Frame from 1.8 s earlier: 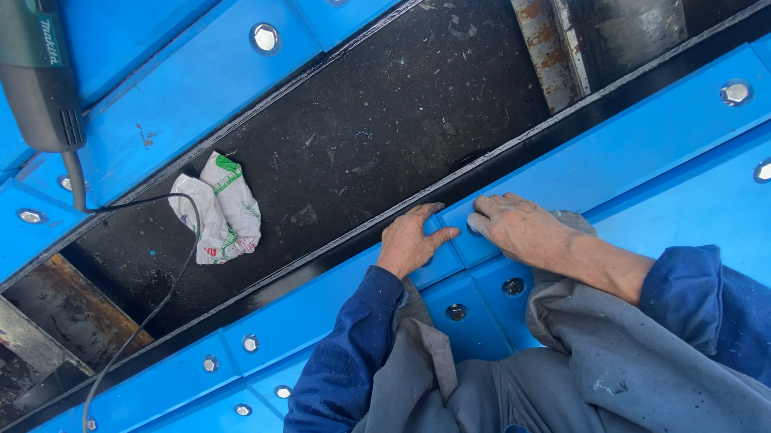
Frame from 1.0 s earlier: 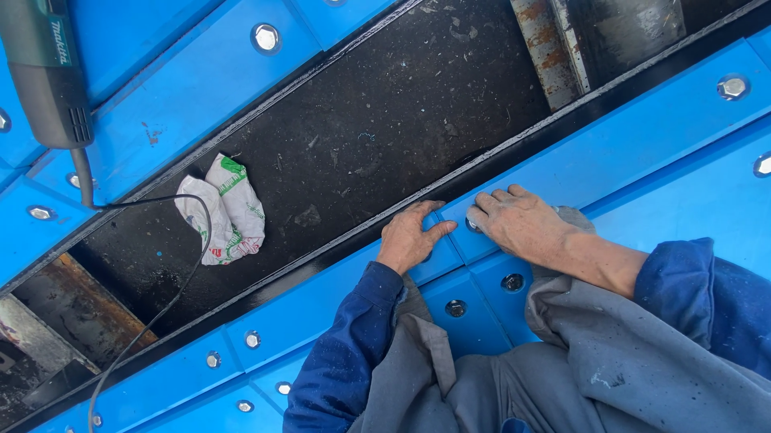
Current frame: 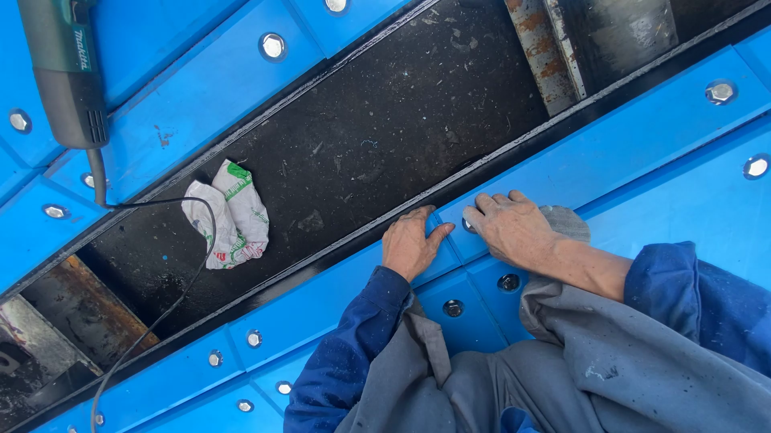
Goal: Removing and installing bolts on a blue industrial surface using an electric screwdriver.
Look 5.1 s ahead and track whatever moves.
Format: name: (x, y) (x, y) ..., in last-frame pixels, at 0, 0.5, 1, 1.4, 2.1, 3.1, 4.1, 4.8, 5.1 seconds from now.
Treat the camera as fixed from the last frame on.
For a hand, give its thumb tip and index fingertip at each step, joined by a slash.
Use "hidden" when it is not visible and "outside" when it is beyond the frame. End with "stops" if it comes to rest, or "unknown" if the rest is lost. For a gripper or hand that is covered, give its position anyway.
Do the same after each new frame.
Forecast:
left hand: (452, 230)/(430, 212) (452, 229)/(427, 210) (452, 230)/(433, 208) (452, 230)/(434, 209) (452, 231)/(435, 210) (452, 231)/(435, 211) (471, 272)/(440, 206) stops
right hand: (490, 230)/(482, 219) (487, 231)/(475, 218) (477, 231)/(485, 221) (467, 233)/(490, 219) (464, 234)/(481, 220) (480, 230)/(480, 217) (482, 237)/(477, 225) (483, 237)/(476, 227) (473, 232)/(487, 225)

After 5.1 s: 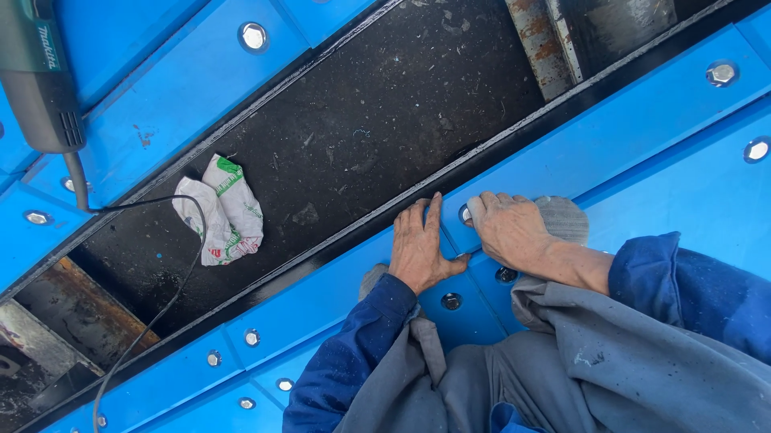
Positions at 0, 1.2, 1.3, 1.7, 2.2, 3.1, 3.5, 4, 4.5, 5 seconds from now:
left hand: (467, 260)/(435, 193) (417, 257)/(413, 240) (419, 258)/(414, 241) (418, 248)/(406, 239) (466, 249)/(438, 201) (475, 221)/(465, 205) (497, 258)/(469, 178) (479, 224)/(465, 196) (480, 219)/(463, 206) (483, 209)/(452, 199)
right hand: (470, 222)/(484, 214) (479, 218)/(481, 203) (484, 218)/(479, 208) (475, 219)/(486, 211) (705, 107)/(719, 91) (505, 285)/(498, 270) (593, 119)/(602, 92) (606, 112)/(614, 88) (605, 113)/(612, 88) (589, 127)/(595, 98)

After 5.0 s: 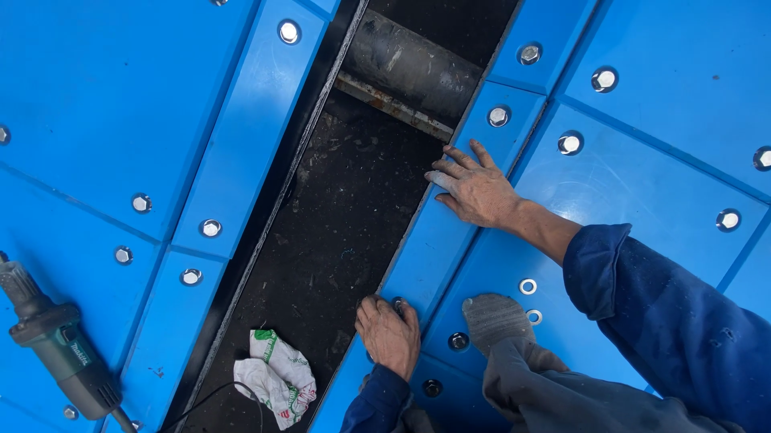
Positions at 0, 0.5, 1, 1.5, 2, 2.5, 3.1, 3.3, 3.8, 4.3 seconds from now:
silver hex bolt: (399, 306) (394, 306) (394, 305) (397, 304) (395, 306) (396, 306) (396, 305) (393, 306) (387, 302) (354, 309)
left hand: (404, 301)/(382, 303) (398, 312)/(386, 300) (398, 312)/(387, 296) (403, 310)/(389, 305) (395, 314)/(396, 302) (397, 316)/(398, 300) (403, 312)/(388, 308) (401, 309)/(388, 306) (386, 307)/(379, 300) (347, 313)/(355, 307)
right hand: (439, 202)/(432, 179) (427, 235)/(416, 209) (424, 271)/(402, 242) (425, 272)/(406, 242) (416, 271)/(404, 239) (407, 262)/(406, 236) (408, 259)/(411, 231) (409, 258)/(410, 231) (408, 289)/(396, 280) (396, 324)/(408, 309)

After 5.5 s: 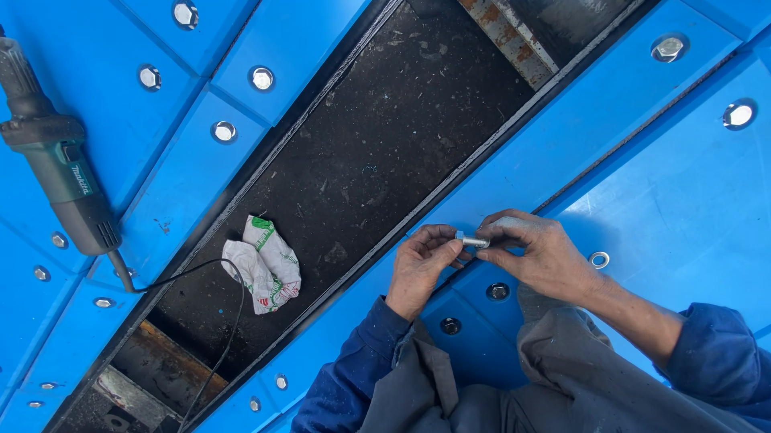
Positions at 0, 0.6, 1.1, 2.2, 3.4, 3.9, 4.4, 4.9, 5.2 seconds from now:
green and black Makita corded power tool: (59, 166) (59, 166) (59, 166) (59, 166) (155, 189) (223, 226) (232, 197) (310, 210) (340, 191)
silver hex bolt: (471, 241) (620, 265) (660, 341) hidden hidden hidden hidden hidden hidden
left hand: (454, 242)/(457, 232) (454, 276)/(410, 218) (456, 282)/(418, 220) (452, 281)/(419, 219) (227, 254)/(208, 255) (227, 318)/(157, 277) (221, 170)/(214, 146) (311, 201)/(280, 169) (344, 192)/(324, 170)
right hand: (485, 258)/(482, 241) (609, 282)/(622, 268) (652, 278)/(682, 260) (486, 205)/(479, 179) (373, 166)/(326, 89) (334, 248)/(304, 175) (349, 214)/(339, 181) (411, 258)/(387, 208) (427, 245)/(424, 234)

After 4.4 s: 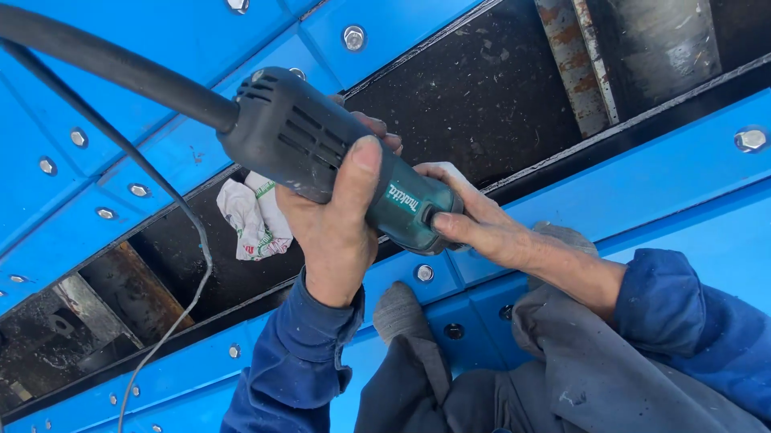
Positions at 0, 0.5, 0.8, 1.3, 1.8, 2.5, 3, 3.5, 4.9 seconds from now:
green and black Makita corded power tool: (355, 177) (402, 202) (424, 188) (440, 190) (436, 195) (441, 196) (440, 199) (447, 209) (449, 217)
left hand: (366, 150)/(341, 113) (431, 203)/(397, 157) (459, 200)/(438, 170) (475, 208)/(454, 184) (474, 206)/(456, 179) (478, 209)/(461, 182) (479, 215)/(461, 186) (491, 231)/(466, 182) (497, 247)/(472, 223)
right hand: (441, 218)/(417, 174) (464, 269)/(446, 211) (470, 257)/(469, 244) (475, 262)/(481, 257) (475, 263)/(475, 254) (474, 264)/(477, 256) (475, 264)/(477, 254) (479, 264)/(481, 257) (482, 258)/(482, 253)

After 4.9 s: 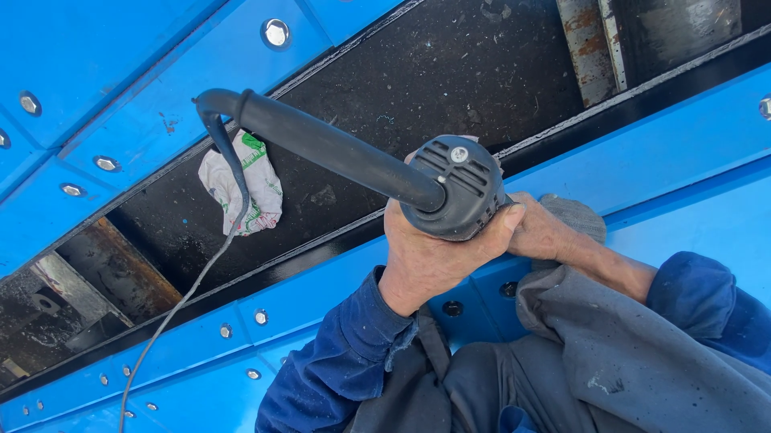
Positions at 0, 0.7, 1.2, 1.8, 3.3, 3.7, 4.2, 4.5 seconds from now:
green and black Makita corded power tool: (455, 190) (444, 199) (440, 194) (436, 193) (340, 115) outside outside outside
left hand: (516, 225)/(486, 198) (507, 226)/(461, 162) (497, 214)/(449, 152) (493, 219)/(450, 159) (322, 188)/(274, 146) (146, 74)/(77, 60) (114, 59)/(57, 37) (128, 87)/(29, 52)
right hand: (485, 233)/(485, 227) (478, 242)/(477, 231) (475, 242)/(474, 229) (471, 239)/(473, 230) (435, 190)/(422, 122) (522, 251)/(485, 189) (526, 261)/(463, 205) (522, 261)/(454, 202)

